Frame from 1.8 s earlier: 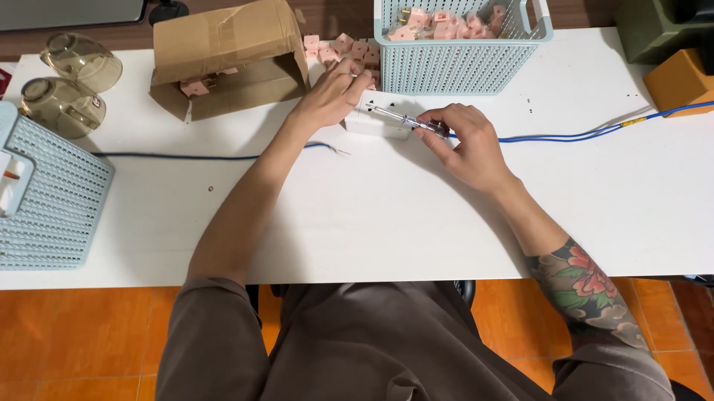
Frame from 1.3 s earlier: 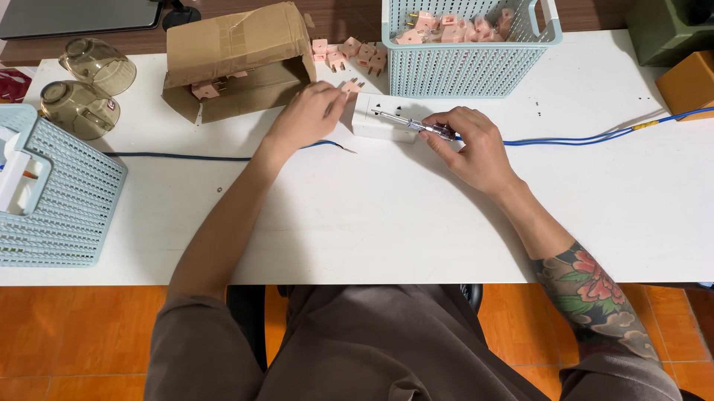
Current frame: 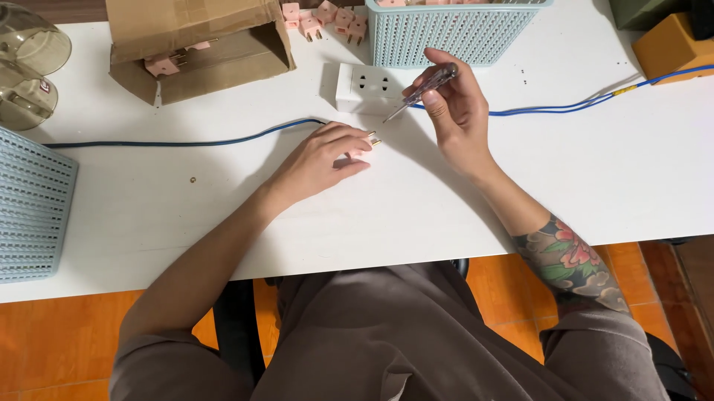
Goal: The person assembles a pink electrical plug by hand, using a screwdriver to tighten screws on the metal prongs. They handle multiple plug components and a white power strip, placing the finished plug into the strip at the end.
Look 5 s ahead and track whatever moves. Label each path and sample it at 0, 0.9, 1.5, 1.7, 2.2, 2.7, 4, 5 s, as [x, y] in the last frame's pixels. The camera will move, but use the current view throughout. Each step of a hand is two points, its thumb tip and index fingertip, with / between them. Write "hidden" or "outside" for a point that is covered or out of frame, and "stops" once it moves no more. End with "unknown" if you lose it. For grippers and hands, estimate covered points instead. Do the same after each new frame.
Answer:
clear-handled tester screwdriver: [421, 91] [382, 130] [379, 134] [379, 134] [379, 134] [377, 134] stops
pink plug body with metal prongs: [364, 145] [368, 154] stops
right hand: [427, 92]/[430, 54] [388, 131]/[379, 104] [386, 135]/[374, 110] [384, 135]/[374, 109] [385, 134]/[374, 109] [383, 134]/[371, 108] [374, 138]/[364, 108] [367, 141]/[361, 117]

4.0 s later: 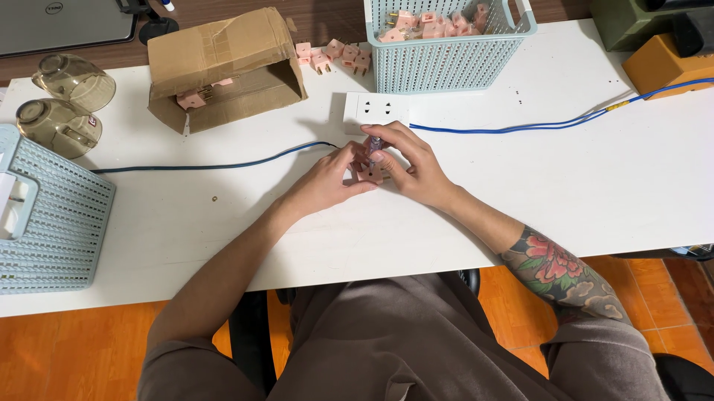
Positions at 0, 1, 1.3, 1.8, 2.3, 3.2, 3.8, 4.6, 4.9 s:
left hand: [374, 189]/[368, 159] [375, 189]/[365, 161] [374, 189]/[367, 161] [376, 183]/[367, 157] [370, 182]/[364, 160] [374, 186]/[369, 158] [374, 188]/[366, 160] [376, 191]/[371, 174] [372, 191]/[368, 174]
right hand: [375, 154]/[366, 128] [369, 157]/[363, 136] [376, 150]/[368, 136] [369, 158]/[367, 136] [376, 160]/[376, 143] [368, 159]/[374, 135] [371, 157]/[362, 138] stops

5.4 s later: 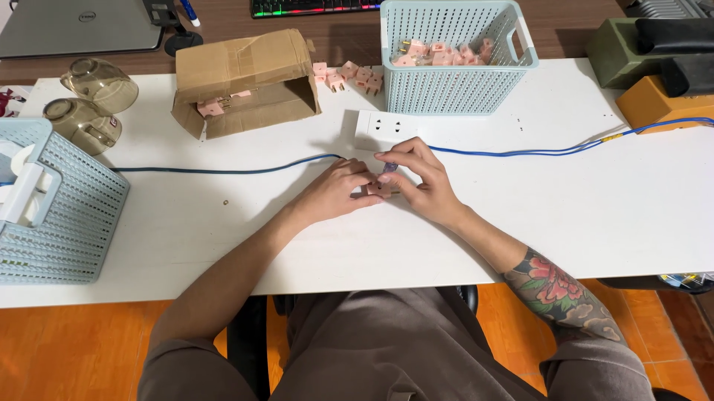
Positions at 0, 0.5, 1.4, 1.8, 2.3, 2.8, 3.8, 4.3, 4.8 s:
clear-handled tester screwdriver: [387, 172] [388, 171] [387, 171] [389, 169] [391, 169] [416, 146] [399, 157] [384, 160] [384, 160]
left hand: [380, 201]/[375, 187] [380, 203]/[375, 187] [383, 203]/[378, 186] [380, 203]/[374, 189] [381, 204]/[378, 179] [201, 345]/[240, 371] [322, 278]/[330, 269] [379, 257]/[375, 248] [387, 184]/[376, 187]
right hand: [385, 174]/[380, 152] [388, 172]/[380, 148] [384, 176]/[380, 154] [390, 171]/[382, 150] [388, 174]/[380, 149] [421, 151]/[432, 139] [410, 170]/[407, 164] [391, 186]/[394, 169] [382, 198]/[386, 179]

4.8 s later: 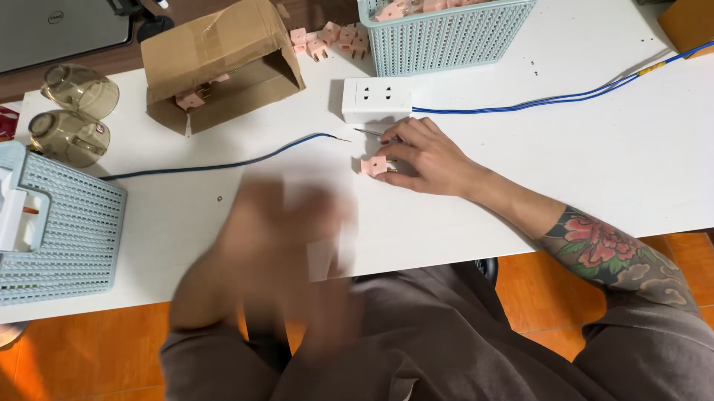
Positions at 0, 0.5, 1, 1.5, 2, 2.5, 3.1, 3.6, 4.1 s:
pink plug body with metal prongs: [376, 166] [377, 156] [371, 162] [341, 126] [336, 125] [329, 121] [369, 163] [369, 175] [363, 178]
left hand: [369, 171]/[357, 177] [371, 176]/[375, 142] [364, 159]/[372, 146] [328, 126]/[335, 109] [323, 122]/[327, 106] [317, 119]/[321, 106] [362, 159]/[363, 159] [365, 191]/[365, 165] [354, 194]/[354, 148]
right hand: [378, 177]/[381, 155] [378, 169]/[384, 151] [388, 146]/[388, 143] [378, 178]/[377, 171] [373, 183]/[367, 176] [353, 159]/[352, 149] [369, 179]/[374, 152] [373, 189]/[376, 165] [380, 172]/[385, 150]

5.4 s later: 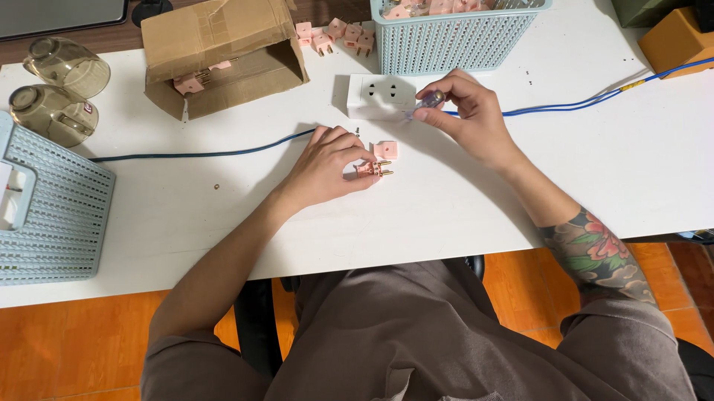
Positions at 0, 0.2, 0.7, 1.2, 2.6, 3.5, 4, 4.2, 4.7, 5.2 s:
clear-handled tester screwdriver: [425, 105] [416, 119] [395, 141] [389, 144] [386, 143] [419, 107] [399, 123] [395, 125] [388, 119] [388, 119]
dark blue cable with stripped ends: [225, 153] [225, 153] [225, 153] [225, 153] [225, 153] [225, 153] [226, 156] [227, 159] [240, 162] [242, 163]
left hand: [376, 178]/[373, 164] [376, 179]/[372, 164] [377, 179]/[369, 166] [378, 178]/[368, 167] [377, 174]/[365, 168] [368, 145]/[364, 137] [332, 133]/[327, 123] [334, 126]/[325, 139] [362, 155]/[350, 167] [369, 179]/[348, 166]
right hand: [417, 117]/[420, 97] [413, 120]/[409, 98] [397, 140]/[384, 115] [392, 147]/[385, 118] [389, 141]/[379, 117] [420, 108]/[422, 103] [419, 136]/[410, 126] [411, 135]/[406, 125] [375, 154]/[373, 148] [384, 159]/[388, 152]

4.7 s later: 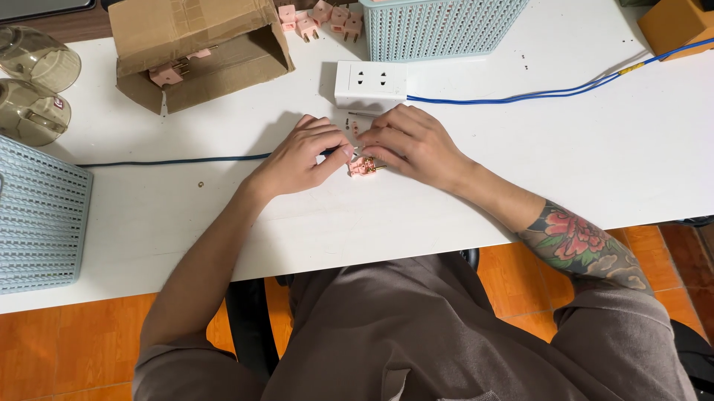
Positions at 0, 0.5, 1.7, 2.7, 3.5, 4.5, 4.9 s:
dark blue cable with stripped ends: [223, 158] [226, 158] [226, 163] [220, 173] [224, 174] stops
left hand: [351, 148]/[340, 162] [360, 173]/[338, 160] [360, 152]/[342, 155] [358, 177]/[347, 155] [352, 144]/[342, 156] [362, 174]/[361, 140] [358, 171]/[359, 157]
right hand: [365, 148]/[363, 141] [375, 152]/[379, 145] [370, 157]/[370, 153] [381, 141]/[384, 134] [376, 146]/[379, 137] [369, 153]/[370, 147] [367, 157]/[367, 152]

